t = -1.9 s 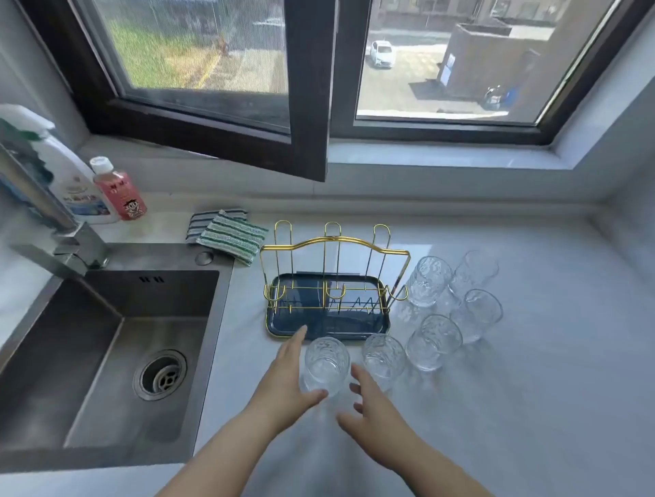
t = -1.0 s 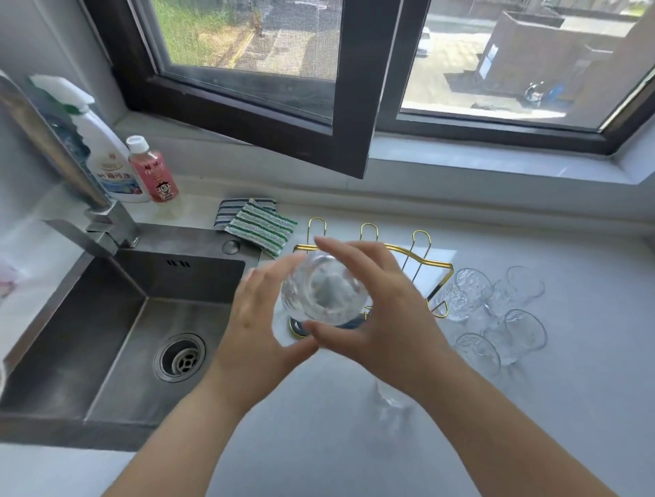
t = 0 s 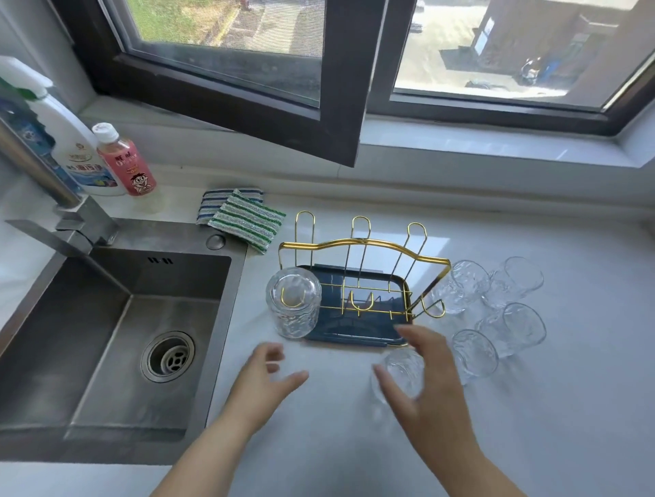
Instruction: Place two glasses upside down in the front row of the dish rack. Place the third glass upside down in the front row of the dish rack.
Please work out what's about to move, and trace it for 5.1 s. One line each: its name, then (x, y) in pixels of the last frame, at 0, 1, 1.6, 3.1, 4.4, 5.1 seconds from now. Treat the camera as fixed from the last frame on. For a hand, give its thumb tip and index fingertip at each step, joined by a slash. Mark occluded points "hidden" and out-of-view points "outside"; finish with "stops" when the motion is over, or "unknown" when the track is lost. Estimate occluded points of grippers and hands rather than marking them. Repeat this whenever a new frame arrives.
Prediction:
clear patterned glass: (399, 374) (418, 365) (359, 295) (353, 307) stops
clear patterned glass: (471, 357) (471, 357) (471, 357) (514, 364) (437, 301) (429, 307)
left hand: (316, 379)/(297, 347) (410, 406)/(389, 323) (343, 334)/(342, 270) (534, 400)/(496, 337) (440, 334)/(411, 281) (421, 346)/(400, 289)
right hand: (379, 375)/(399, 330) (441, 393)/(426, 323) (341, 321)/(366, 257) (571, 377)/(493, 350) (430, 338)/(446, 277) (420, 339)/(437, 281)

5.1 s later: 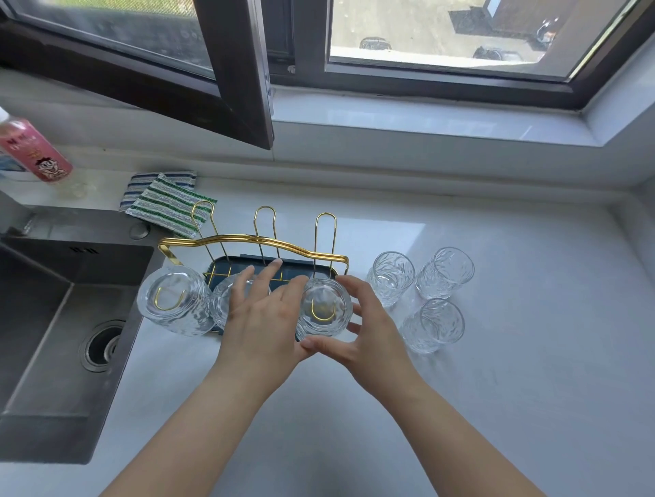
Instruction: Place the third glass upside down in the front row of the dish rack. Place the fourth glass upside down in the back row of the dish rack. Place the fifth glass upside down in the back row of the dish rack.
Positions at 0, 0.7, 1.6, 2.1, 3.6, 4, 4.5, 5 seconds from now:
clear patterned glass: (433, 326) (433, 326) (447, 326) (458, 341) (326, 226) (324, 235) stops
left hand: (316, 349)/(297, 288) (435, 407)/(428, 350) (466, 355)/(448, 297) (476, 406)/(425, 304) (318, 245)/(313, 210) (319, 235)/(312, 186) (426, 324)/(383, 278) (405, 295)/(373, 254)
right hand: (298, 345)/(329, 281) (424, 356)/(459, 334) (449, 355)/(458, 310) (518, 376)/(445, 304) (317, 253)/(325, 198) (329, 257)/(337, 196) (395, 310)/(418, 256) (385, 301)/(394, 263)

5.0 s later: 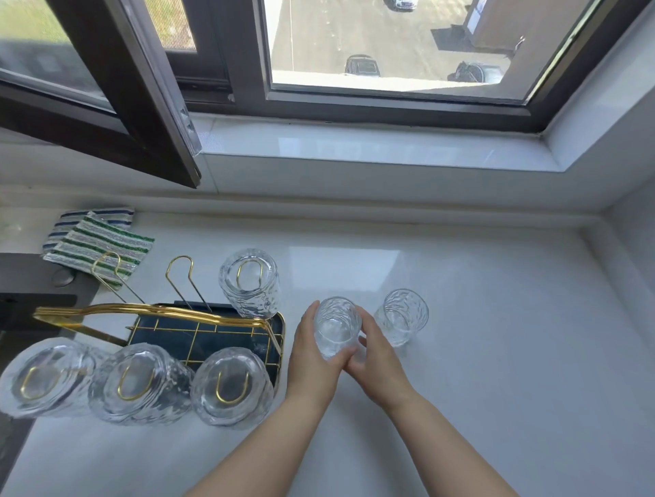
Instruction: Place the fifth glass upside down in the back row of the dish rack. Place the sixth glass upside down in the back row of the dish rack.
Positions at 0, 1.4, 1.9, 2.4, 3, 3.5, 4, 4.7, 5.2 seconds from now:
clear patterned glass: (337, 327) (127, 223) (163, 249) (181, 269) (183, 278) (184, 285) stops
clear patterned glass: (400, 317) (400, 317) (400, 317) (400, 317) (400, 317) (400, 317) (407, 309) (18, 263) (8, 222)
left hand: (352, 346)/(318, 299) (136, 262)/(133, 174) (167, 277)/(164, 223) (178, 294)/(180, 244) (234, 270)/(230, 199) (414, 342)/(374, 276) (421, 334)/(404, 284) (54, 324)/outside (21, 257)/(1, 186)
right hand: (330, 354)/(340, 309) (125, 273)/(139, 169) (157, 290)/(160, 216) (180, 304)/(179, 241) (262, 303)/(278, 226) (412, 362)/(445, 304) (404, 339)/(417, 297) (11, 326)/(57, 183) outside/(19, 169)

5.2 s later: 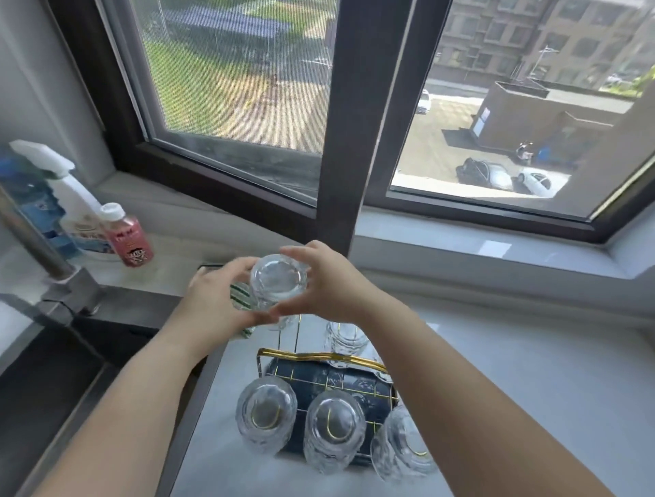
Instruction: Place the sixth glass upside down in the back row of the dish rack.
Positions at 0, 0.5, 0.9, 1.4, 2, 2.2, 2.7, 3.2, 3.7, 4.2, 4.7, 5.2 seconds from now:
clear patterned glass: (397, 356) (397, 356) (397, 356) (397, 356) (397, 356) (397, 356) (397, 356) (397, 356) (397, 356) (401, 343) stops
clear patterned glass: (346, 340) (346, 340) (346, 340) (346, 340) (346, 340) (346, 340) (346, 340) (349, 328) (349, 325) (351, 334) (354, 343) (354, 343)
clear patterned glass: (277, 284) (289, 316) stops
left hand: (285, 310)/(272, 257) (289, 341)/(281, 293) (288, 344)/(286, 297) (285, 349)/(284, 298) (299, 347)/(297, 290) (298, 348)/(297, 289) (314, 335)/(316, 273) (347, 349)/(353, 300) (345, 348)/(350, 296) (398, 364)/(404, 313) (402, 358)/(405, 313) (406, 353)/(409, 303)
right hand: (267, 312)/(278, 245) (282, 346)/(288, 289) (288, 349)/(293, 294) (295, 348)/(296, 282) (308, 339)/(310, 284) (298, 337)/(302, 287) (351, 346)/(349, 288) (346, 348)/(349, 303) (350, 349)/(354, 296) (405, 374)/(407, 318) (407, 368)/(408, 321) (413, 364)/(419, 316)

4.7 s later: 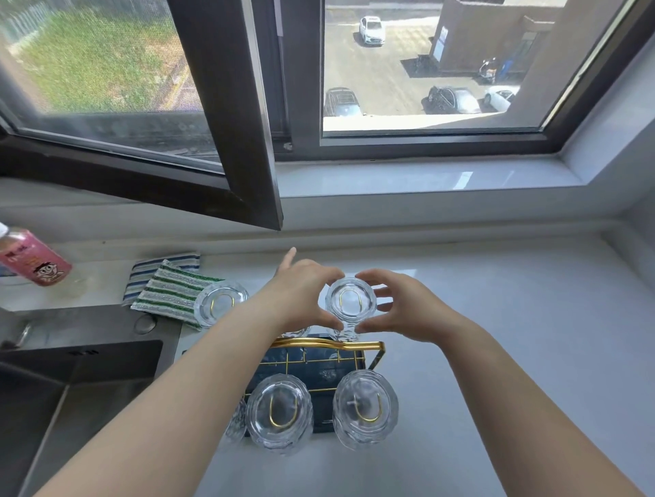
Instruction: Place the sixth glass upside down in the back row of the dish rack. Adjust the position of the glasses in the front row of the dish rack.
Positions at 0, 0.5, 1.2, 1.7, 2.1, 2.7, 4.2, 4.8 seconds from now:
clear patterned glass: (235, 420) (235, 420) (235, 420) (235, 420) (235, 420) (235, 420) (199, 420) (197, 420)
clear patterned glass: (279, 413) (279, 413) (279, 413) (279, 413) (281, 426) (278, 416) (274, 450) (274, 450)
clear patterned glass: (365, 408) (365, 408) (366, 413) (368, 422) (344, 459) stops
left hand: (349, 322)/(348, 272) (349, 317)/(347, 262) (381, 437)/(356, 348) (378, 430)/(359, 349) (320, 447)/(302, 347) (288, 436)/(275, 353) (217, 458)/(191, 380) (216, 456)/(187, 377)
right hand: (354, 332)/(352, 280) (358, 326)/(362, 273) (361, 466)/(367, 375) (361, 450)/(368, 379) (374, 458)/(383, 358) (266, 455)/(271, 352) (195, 462)/(194, 360) (191, 464)/(194, 360)

